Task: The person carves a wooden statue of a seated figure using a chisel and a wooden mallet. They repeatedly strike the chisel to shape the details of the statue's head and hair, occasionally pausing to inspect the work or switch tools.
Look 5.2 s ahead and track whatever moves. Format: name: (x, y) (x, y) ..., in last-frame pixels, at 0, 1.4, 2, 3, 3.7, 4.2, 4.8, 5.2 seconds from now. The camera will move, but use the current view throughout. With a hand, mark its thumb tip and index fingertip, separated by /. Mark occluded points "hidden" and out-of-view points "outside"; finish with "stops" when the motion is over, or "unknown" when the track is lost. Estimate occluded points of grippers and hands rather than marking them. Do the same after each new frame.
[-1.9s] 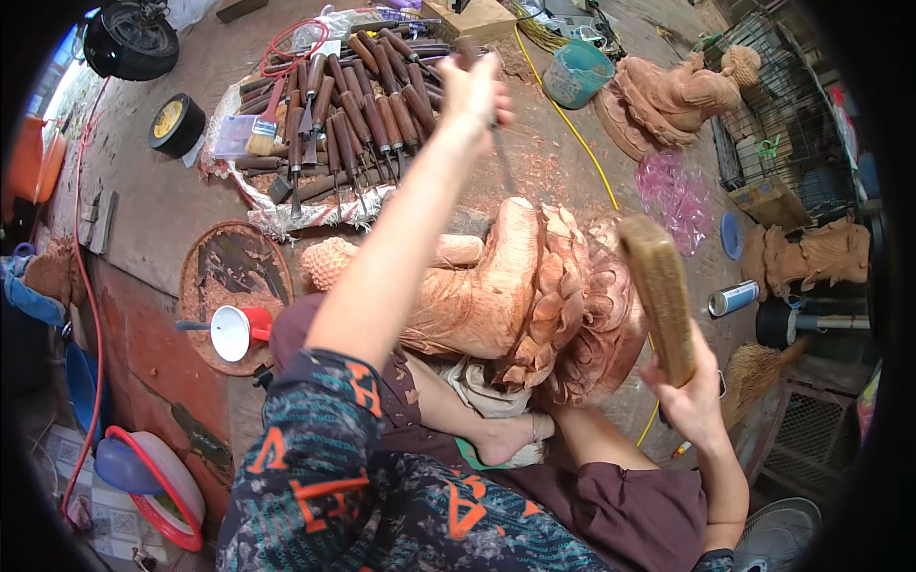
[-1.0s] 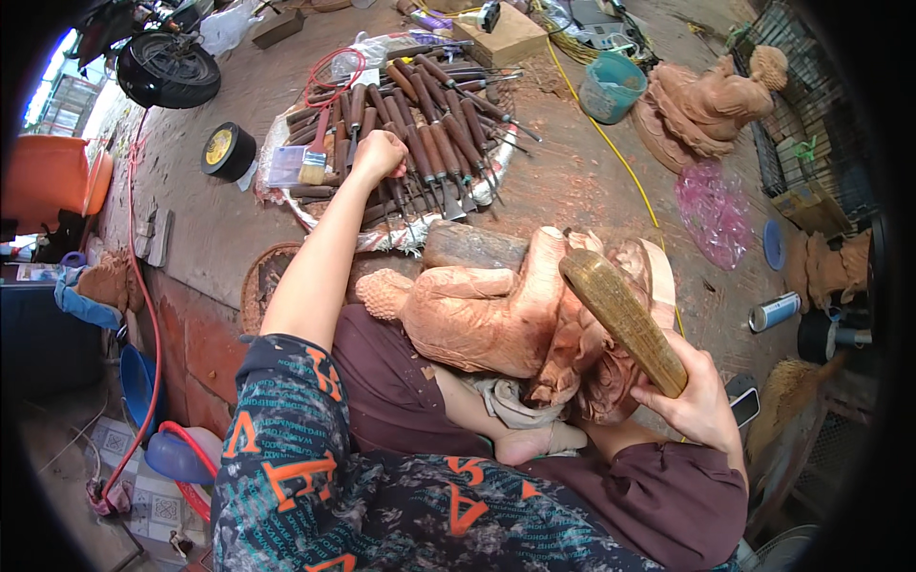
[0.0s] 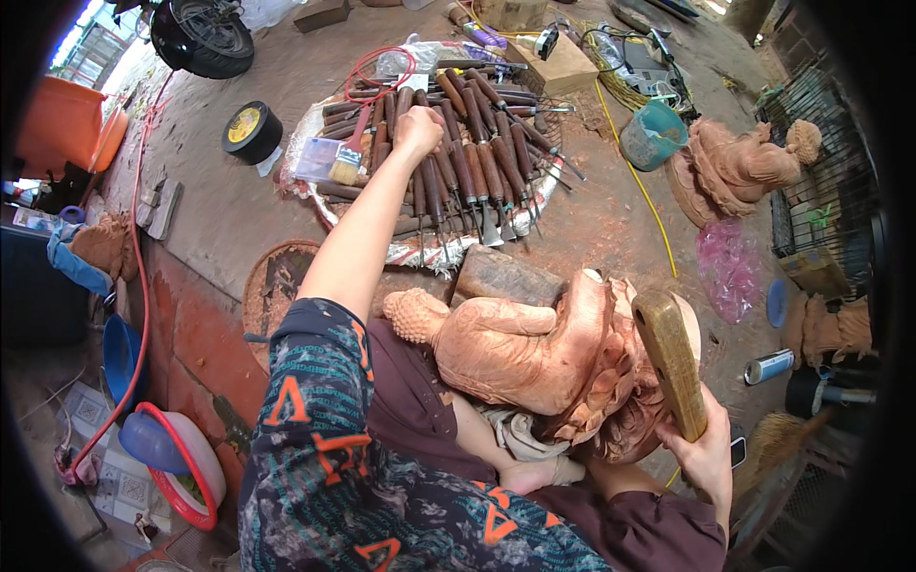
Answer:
flat wooden mallet: (670, 365) (831, 424) hidden hidden hidden hidden hidden hidden
narrow wooden-handled chisel: (428, 150) (721, 458) (717, 439) (695, 450) (709, 425) (706, 414) (710, 424) (725, 418)
left hand: (434, 126)/(440, 126) (742, 519)/(772, 508) (742, 503)/(778, 457) (713, 515)/(736, 499) (739, 497)/(763, 442) (742, 486)/(770, 417) (739, 500)/(779, 439) (763, 479)/(788, 424)
right hand: (660, 432)/(671, 392) (773, 437)/(798, 403) unknown

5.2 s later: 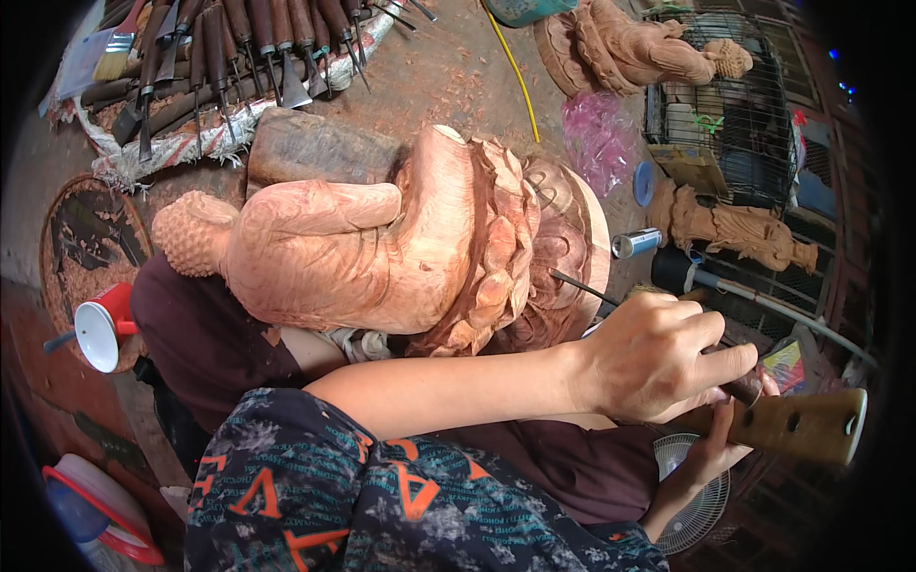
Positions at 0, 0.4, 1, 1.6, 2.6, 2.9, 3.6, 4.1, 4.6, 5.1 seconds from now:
flat wooden mallet: (780, 423) (771, 392) (781, 405) (768, 400) (764, 387) (760, 359) (756, 368) (757, 307) (760, 322) (748, 324)
narrow wooden-handled chisel: (655, 330) (657, 318) (654, 308) (652, 299) (650, 292) (648, 272) (654, 292) (647, 275) (646, 284) (636, 298)
left hand: (710, 404)/(741, 353) (715, 385)/(745, 330) (731, 368)/(751, 311) (737, 352)/(746, 296) (737, 349)/(743, 290) (730, 309)/(728, 255) (722, 337)/(746, 289) (715, 309)/(731, 265) (710, 322)/(730, 283) (684, 333)/(705, 313)
right hand: (732, 396)/(756, 378) (715, 389)/(734, 377) (727, 389)/(760, 365) (731, 377)/(761, 359) (729, 369)/(763, 346) (712, 358)/(740, 332) (712, 348)/(745, 323) (702, 333)/(732, 316) (702, 336)/(733, 317) (689, 347)/(718, 320)

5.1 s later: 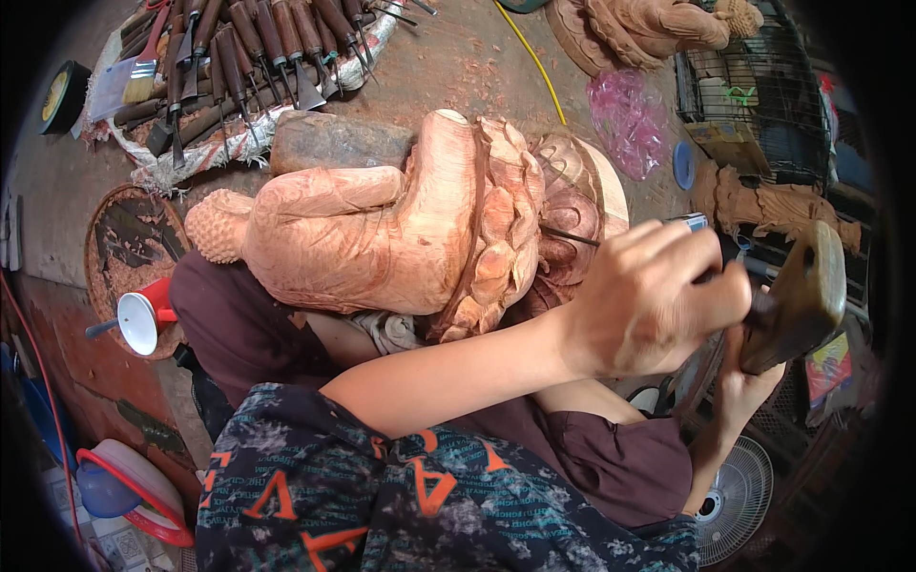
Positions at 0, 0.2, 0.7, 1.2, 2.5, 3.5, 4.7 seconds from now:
flat wooden mallet: (792, 303) (800, 329) (799, 351) (804, 292) (787, 351) (806, 329) (823, 333)
narrow wooden-handled chisel: (655, 267) (659, 265) (671, 264) (661, 231) (691, 264) (690, 261) (676, 292)
left hand: (714, 308)/(734, 280) (713, 305)/(735, 279) (760, 313)/(751, 258) (752, 269)/(727, 209) (778, 302)/(784, 248) (776, 292)/(785, 239) (757, 364)/(768, 316)
right hand: (730, 331)/(760, 299) (727, 334)/(765, 293) (746, 333)/(780, 299) (738, 317)/(767, 292) (759, 337)/(795, 297) (757, 318)/(791, 289) (746, 327)/(780, 289)

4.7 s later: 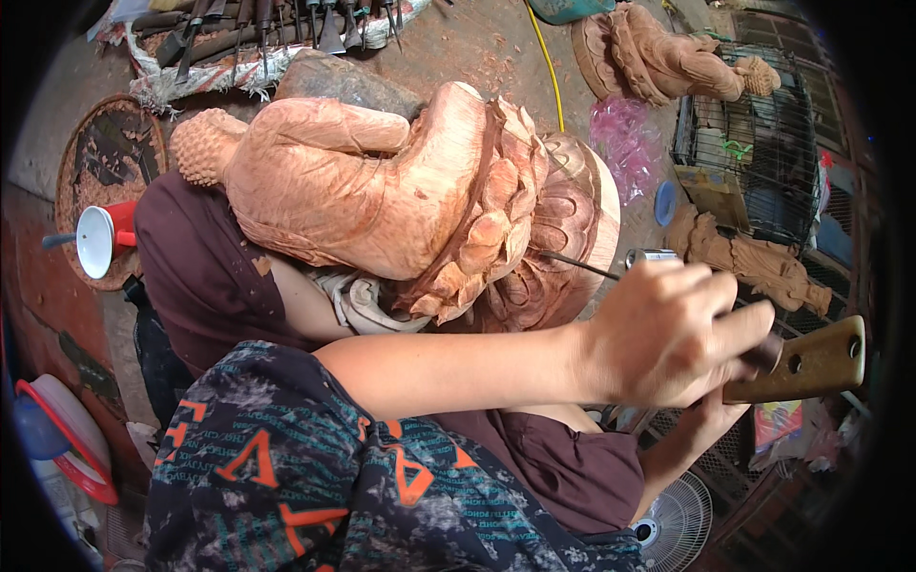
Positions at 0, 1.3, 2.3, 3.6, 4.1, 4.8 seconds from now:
flat wooden mallet: (790, 368) (755, 442) (757, 410) (749, 436) (751, 444) (760, 410)
narrow wooden-handled chisel: (660, 300) (684, 295) (675, 308) (664, 310) (659, 322) (642, 308)
left hand: (731, 379)/(747, 333) (756, 353)/(770, 320) (729, 369)/(757, 343) (718, 371)/(739, 344) (708, 394)/(748, 359) (701, 377)/(718, 349)
right hand: (716, 353)/(751, 324) (724, 421)/(775, 389) (705, 400)/(761, 385) (712, 405)/(743, 393) (719, 414)/(764, 401) (706, 407)/(744, 392)

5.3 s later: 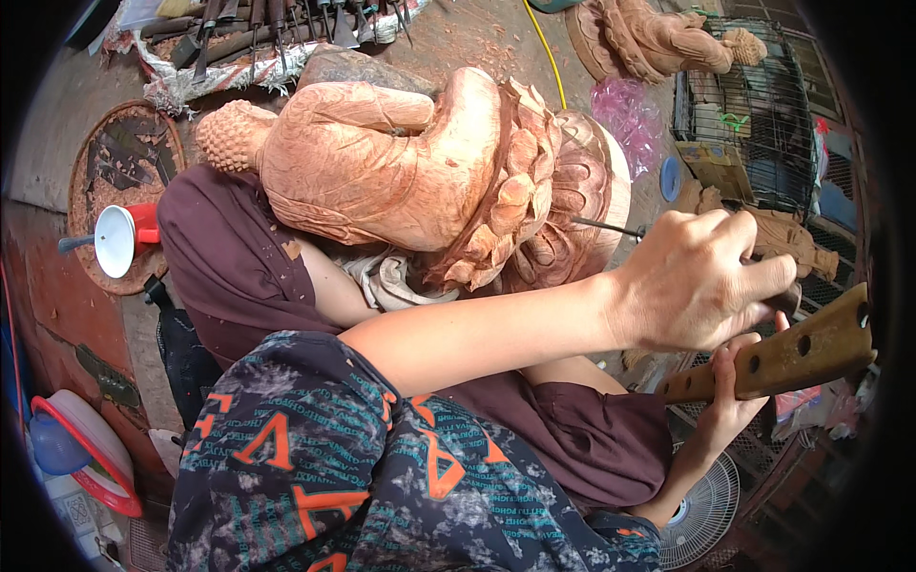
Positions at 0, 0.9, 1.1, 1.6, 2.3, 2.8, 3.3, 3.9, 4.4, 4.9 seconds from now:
flat wooden mallet: (780, 359) (784, 361) (784, 319) (774, 353) (759, 318) (754, 325) (789, 308) (779, 315) (774, 308) (774, 334)
narrow wooden-handled chisel: (684, 255) (678, 248) (669, 250) (662, 256) hidden hidden (680, 260) (680, 237) (672, 241) (684, 252)
left hand: (757, 320)/(780, 275) (750, 300)/(762, 253) (739, 300)/(754, 259) (724, 313)/(741, 268) (650, 541)/(680, 503) (693, 538)/(653, 499) (732, 323)/(767, 277) (738, 274)/(767, 236) (731, 276)/(751, 240) (735, 301)/(773, 256)
right hand: (727, 356)/(774, 325) (741, 341)/(785, 320) (723, 338)/(762, 314) (720, 339)/(762, 319) (696, 334)/(736, 300) (685, 344)/(726, 300) (738, 307)/(774, 273) (724, 305)/(763, 284) (715, 305)/(748, 285) (724, 316)/(768, 294)

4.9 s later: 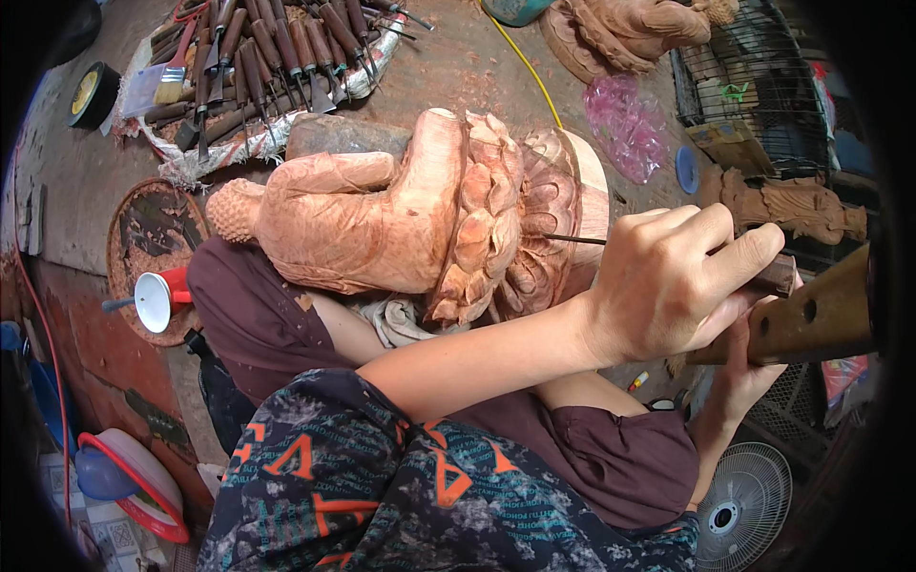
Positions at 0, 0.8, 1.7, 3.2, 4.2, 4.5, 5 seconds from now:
flat wooden mallet: (799, 320) (798, 293) (796, 339) (801, 337) (792, 309) (798, 347) (739, 307)
narrow wooden-handled chisel: (667, 253) (660, 235) (653, 256) (646, 268) (639, 302) (641, 275) (637, 262)
left hand: (738, 296)/(770, 236) (737, 268)/(749, 219) (729, 291)/(758, 245) (715, 318)/(737, 275) (701, 359)/(734, 319) (701, 324)/(737, 280) (679, 300)/(700, 260)
right hand: (740, 310)/(787, 274) (736, 304)/(775, 277) (747, 311)/(795, 281) (742, 318)/(794, 279) (717, 317)/(762, 271) (743, 321)/(792, 287) (688, 310)/(711, 298)

